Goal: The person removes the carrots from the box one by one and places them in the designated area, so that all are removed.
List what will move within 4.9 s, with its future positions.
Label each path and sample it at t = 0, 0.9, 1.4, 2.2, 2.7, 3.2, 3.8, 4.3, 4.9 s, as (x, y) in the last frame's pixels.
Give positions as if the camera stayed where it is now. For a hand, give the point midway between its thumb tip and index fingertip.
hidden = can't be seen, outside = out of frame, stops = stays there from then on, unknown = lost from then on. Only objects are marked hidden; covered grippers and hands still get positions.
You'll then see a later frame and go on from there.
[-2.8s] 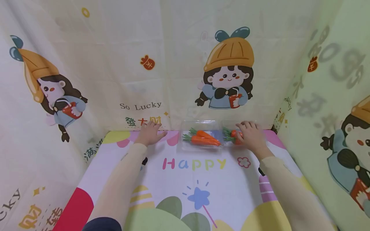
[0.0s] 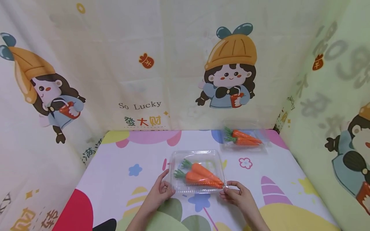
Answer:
left hand: (171, 183) (166, 188) (166, 184) (166, 179) (166, 179) (167, 179) (167, 177) (167, 174) (168, 152)

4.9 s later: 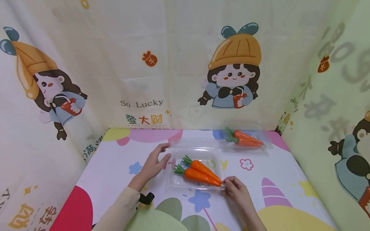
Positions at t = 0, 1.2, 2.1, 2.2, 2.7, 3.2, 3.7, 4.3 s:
left hand: (169, 151) (171, 140) (173, 150) (172, 150) (171, 149) (172, 154) (171, 158) (171, 159)
right hand: (225, 182) (222, 173) (223, 176) (223, 176) (223, 174) (207, 169) (198, 169) (195, 168)

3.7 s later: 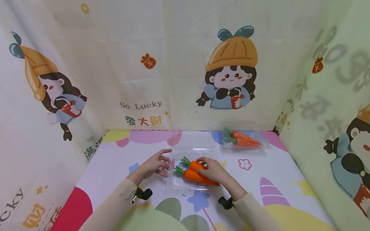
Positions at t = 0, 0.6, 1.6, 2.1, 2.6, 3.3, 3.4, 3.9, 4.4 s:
orange toy carrot: (199, 168) (200, 168) (201, 166) (204, 165) (209, 162) (213, 161) (215, 162) (221, 165) (228, 168)
right hand: (197, 168) (193, 168) (196, 162) (199, 159) (208, 152) (217, 152) (217, 153) (223, 155) (229, 160)

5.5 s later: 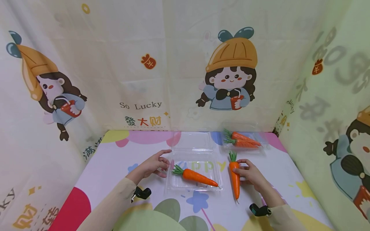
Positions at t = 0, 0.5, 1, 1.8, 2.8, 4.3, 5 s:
right hand: (236, 168) (236, 168) (237, 167) (238, 164) (224, 162) (188, 178) (189, 179)

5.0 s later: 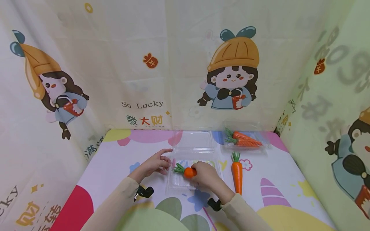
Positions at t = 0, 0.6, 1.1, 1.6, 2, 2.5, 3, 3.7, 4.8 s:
orange toy carrot: (197, 175) (197, 175) (195, 173) (195, 170) (196, 168) (199, 170) (203, 170) (214, 170) (240, 171)
right hand: (191, 178) (192, 176) (191, 174) (192, 167) (196, 162) (199, 163) (204, 163) (215, 163) (243, 164)

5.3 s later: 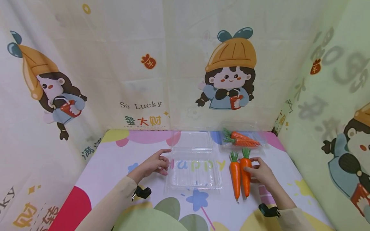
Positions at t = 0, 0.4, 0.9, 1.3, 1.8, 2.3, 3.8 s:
clear plastic clamshell box: (193, 163) (193, 163) (193, 163) (193, 163) (193, 163) (192, 163) (172, 164)
closed clear plastic box of carrots: (242, 138) (242, 138) (242, 138) (242, 138) (242, 138) (242, 138) (232, 140)
left hand: (169, 159) (169, 159) (169, 159) (168, 155) (202, 166) (228, 178) (203, 184)
right hand: (248, 166) (249, 168) (249, 169) (252, 167) (263, 162) (276, 144) (257, 144)

